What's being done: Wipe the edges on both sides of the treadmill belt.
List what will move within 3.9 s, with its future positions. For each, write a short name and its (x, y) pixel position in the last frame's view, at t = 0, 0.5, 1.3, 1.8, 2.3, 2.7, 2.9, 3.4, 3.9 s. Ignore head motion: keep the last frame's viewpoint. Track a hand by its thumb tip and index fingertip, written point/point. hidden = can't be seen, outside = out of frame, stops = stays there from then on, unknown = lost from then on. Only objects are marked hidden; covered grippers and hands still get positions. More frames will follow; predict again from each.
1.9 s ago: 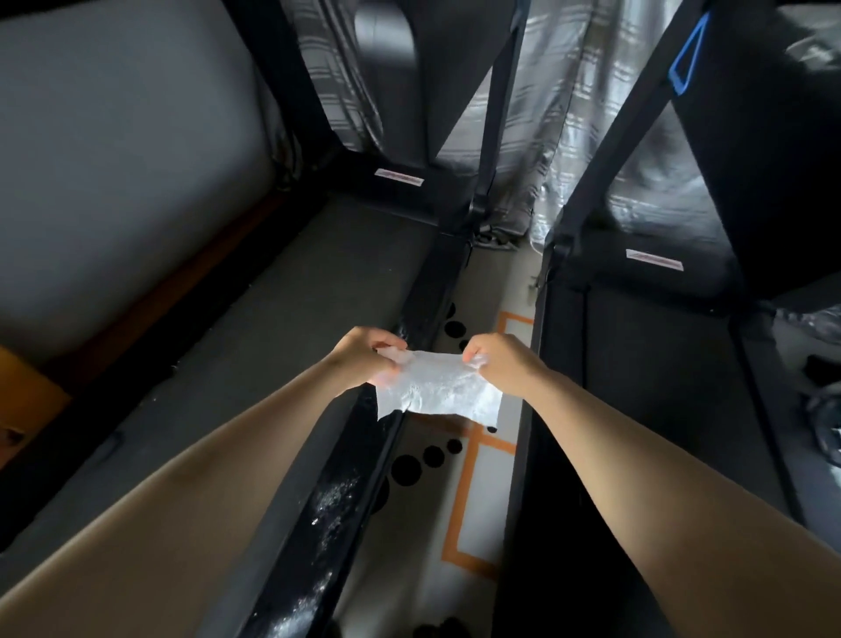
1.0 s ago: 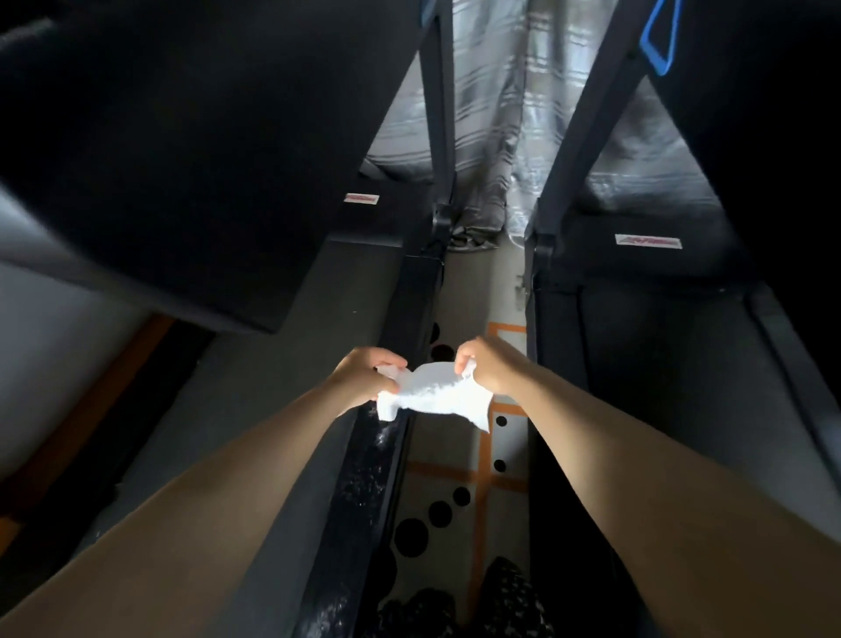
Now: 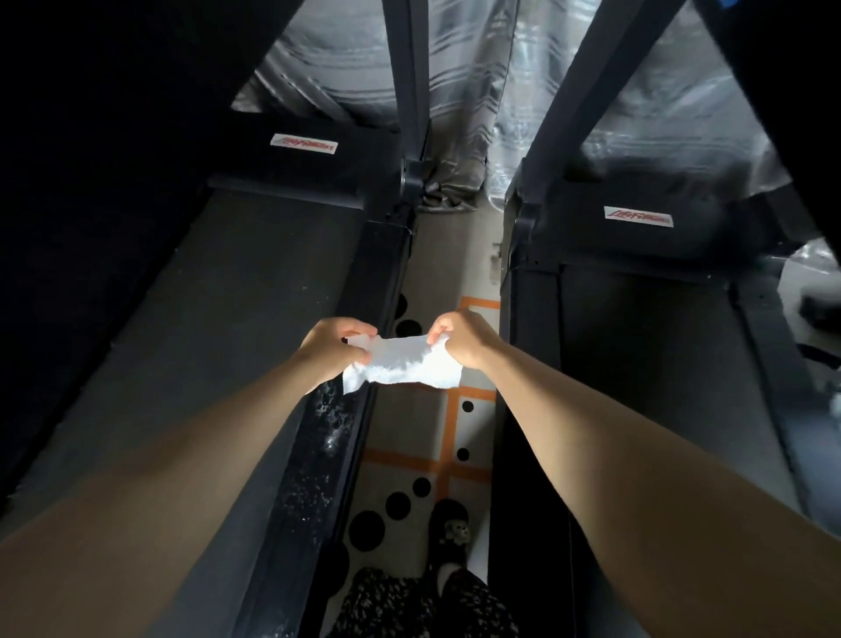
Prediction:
white cleaning wipe: (401, 362) (366, 361) (349, 358) (367, 337) (357, 307) (374, 291) (379, 275) (374, 271) (378, 236)
left hand: (368, 356)/(378, 331) (337, 353)/(339, 327) (325, 365)/(325, 346) (345, 336)/(340, 318) (340, 314)/(332, 293) (355, 294)/(351, 277) (361, 279)/(354, 263) (347, 277)/(330, 271) (354, 277)/(341, 275)
right hand: (465, 337)/(434, 343) (421, 339)/(396, 349) (384, 341)/(369, 344) (399, 320)/(384, 324) (382, 289)/(372, 287) (401, 277)/(390, 273) (402, 258)/(394, 255) (362, 281)/(356, 272) (366, 246)/(361, 234)

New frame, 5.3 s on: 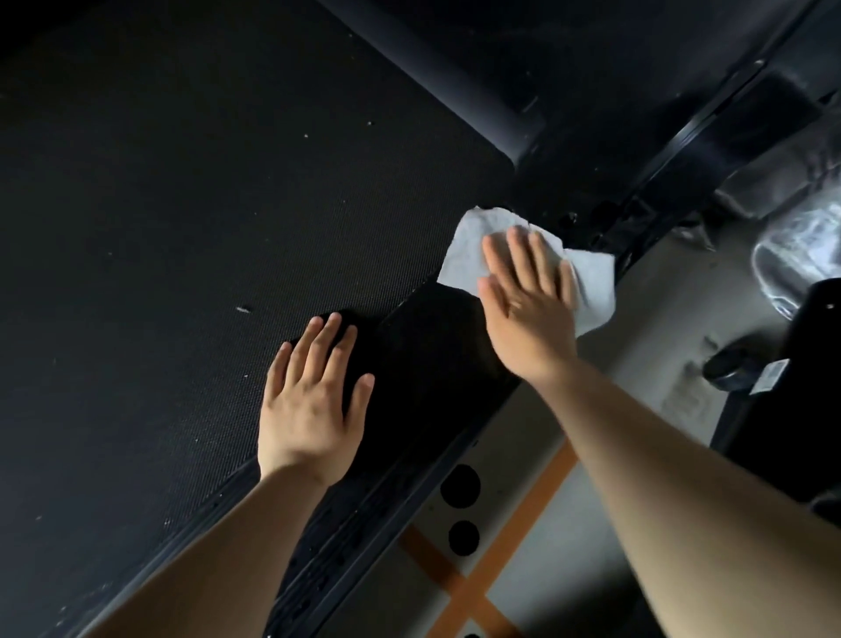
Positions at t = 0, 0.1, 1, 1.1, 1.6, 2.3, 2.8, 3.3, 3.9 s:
white cleaning wipe: (523, 267) (514, 288) (530, 269) (530, 270) (512, 298) (502, 304) (515, 300) (490, 340) (503, 273)
right hand: (488, 282)/(490, 249) (471, 303)/(480, 268) (505, 276)/(577, 265) (509, 277)/(578, 267) (486, 310)/(561, 286) (483, 327)/(550, 294) (488, 316)/(558, 282) (453, 357)/(526, 311) (457, 296)/(487, 234)

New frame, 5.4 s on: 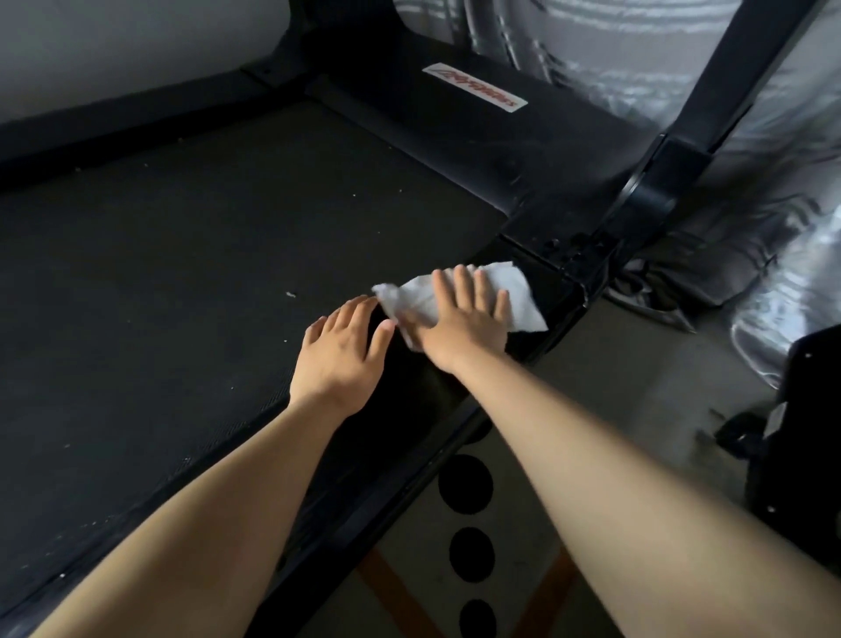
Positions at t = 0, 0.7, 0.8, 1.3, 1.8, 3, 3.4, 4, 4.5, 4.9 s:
white cleaning wipe: (463, 300) (484, 325) (496, 315) (482, 347) (461, 387) (423, 378) (406, 402) (375, 348) (405, 380) (434, 349)
left hand: (389, 320)/(377, 299) (388, 321)/(379, 304) (388, 322)/(380, 304) (385, 345)/(365, 310) (373, 432)/(331, 348) (382, 443)/(329, 351) (280, 560)/(191, 424) (279, 586)/(196, 426) stops
right hand: (405, 308)/(442, 267) (432, 317)/(486, 284) (448, 307)/(512, 281) (445, 332)/(529, 329) (416, 385)/(497, 348) (368, 410)/(380, 363) (343, 421)/(373, 359) (310, 367)/(341, 322) (350, 403)/(380, 338) (385, 366)/(418, 312)

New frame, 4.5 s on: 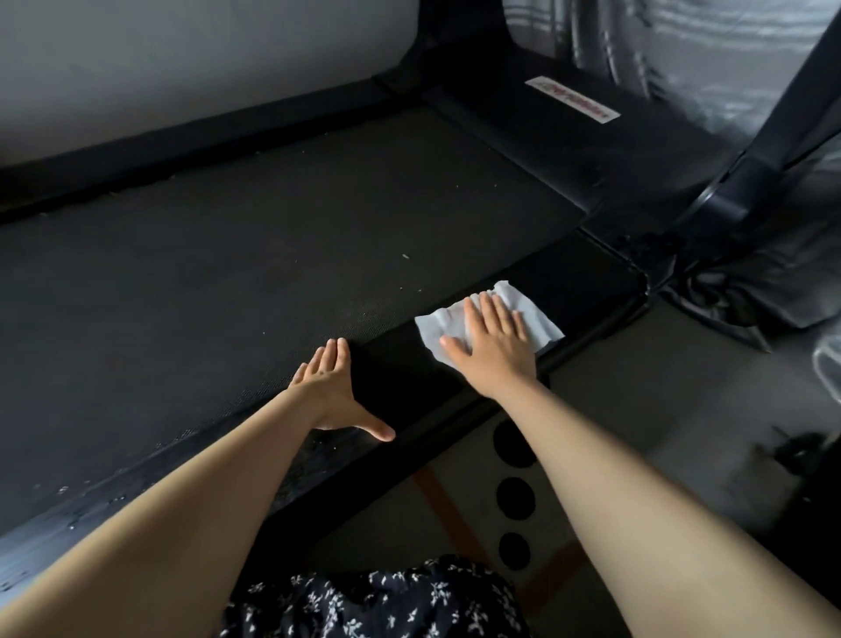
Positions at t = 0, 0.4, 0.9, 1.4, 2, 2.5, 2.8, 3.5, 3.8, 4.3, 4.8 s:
white cleaning wipe: (488, 325) (512, 307) (529, 320) (552, 316) (495, 344) (452, 304) (403, 343) (385, 371) (343, 363) (400, 354) (354, 423)
left hand: (394, 434)/(341, 332) (393, 432)/(342, 331) (395, 434)/(343, 332) (394, 435)/(345, 332) (393, 436)/(346, 333) (394, 432)/(344, 333) (389, 440)/(336, 333) (322, 498)/(259, 378) (319, 494)/(257, 379) (318, 501)/(257, 382) (264, 532)/(211, 402)
right hand: (446, 334)/(472, 293) (473, 313)/(502, 279) (499, 325)/(504, 296) (530, 322)/(524, 301) (466, 354)/(463, 328) (410, 314)/(418, 288) (355, 360)/(359, 326) (341, 391)/(348, 344) (296, 386)/(303, 350) (371, 360)/(374, 323) (314, 453)/(322, 420)

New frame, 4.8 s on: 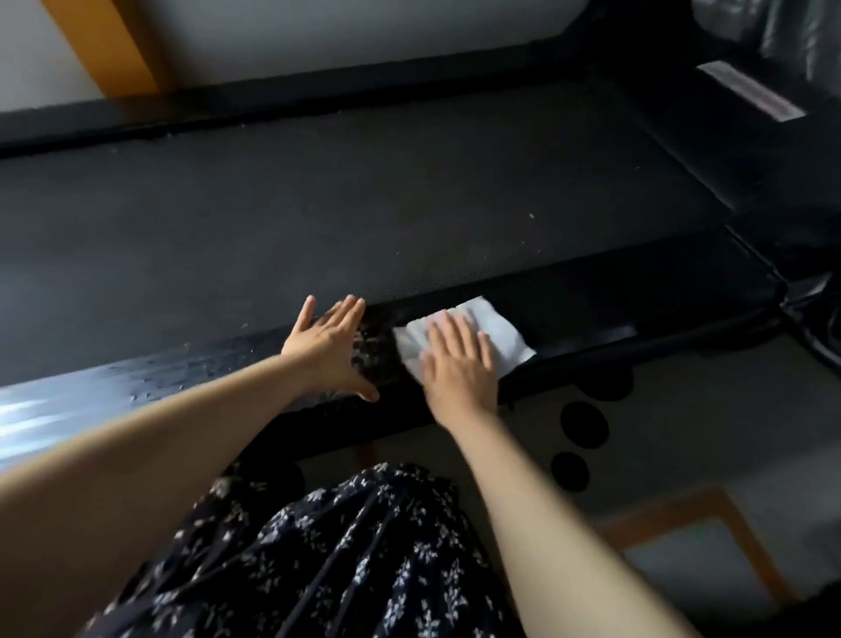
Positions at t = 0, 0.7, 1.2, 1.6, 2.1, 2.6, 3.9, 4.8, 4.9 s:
white cleaning wipe: (461, 342) (437, 362) (464, 358) (351, 355) (402, 346) (329, 348) (409, 352) (291, 381) (263, 387)
left hand: (380, 399)/(358, 291) (360, 407)/(334, 302) (271, 444)/(255, 318) (277, 436)/(245, 321) (276, 438)/(248, 327) (276, 434)/(249, 324) (276, 436)/(248, 326) (245, 444)/(224, 326) (223, 458)/(199, 337)
right hand: (427, 354)/(432, 334) (400, 379)/(412, 343) (426, 373)/(442, 339) (305, 374)/(319, 330) (370, 354)/(383, 310) (296, 358)/(313, 308) (378, 383)/(391, 327) (257, 424)/(255, 354) (228, 431)/(224, 362)

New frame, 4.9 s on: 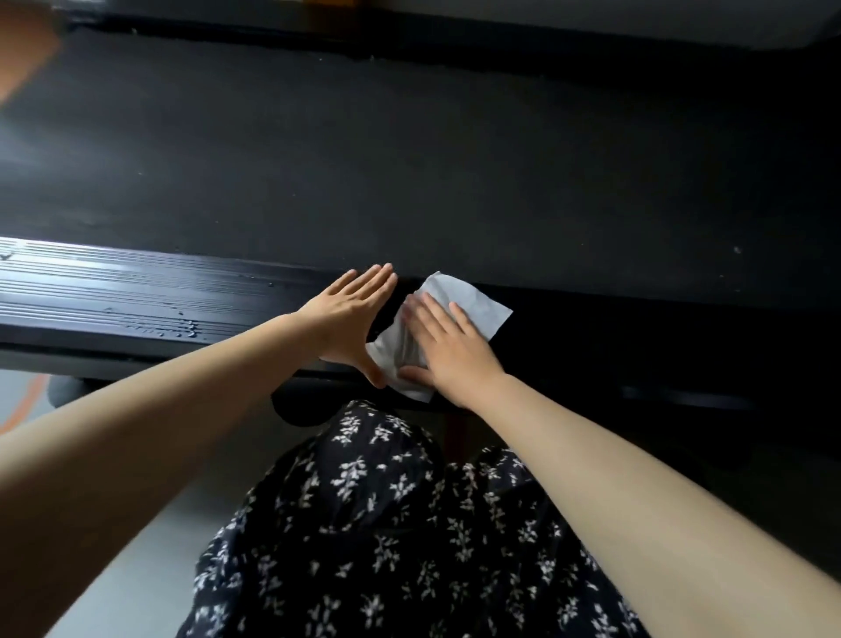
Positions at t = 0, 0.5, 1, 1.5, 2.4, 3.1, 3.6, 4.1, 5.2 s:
white cleaning wipe: (436, 333) (379, 324) (376, 325) (412, 309) (400, 313) (303, 315) (344, 316) (267, 315) (216, 309)
left hand: (392, 386)/(393, 266) (360, 315)/(350, 265) (413, 323)/(405, 279) (458, 293)/(443, 256) (447, 297)/(432, 263) (347, 298)/(324, 258) (389, 314)/(374, 266) (307, 308)/(286, 264) (255, 303)/(232, 265)
right hand: (396, 362)/(406, 297) (365, 316)/(363, 270) (466, 330)/(474, 288) (463, 331)/(472, 303) (463, 328)/(473, 300) (415, 320)/(431, 284) (406, 322)/(421, 296) (385, 311)/(400, 285) (285, 316)/(310, 288)

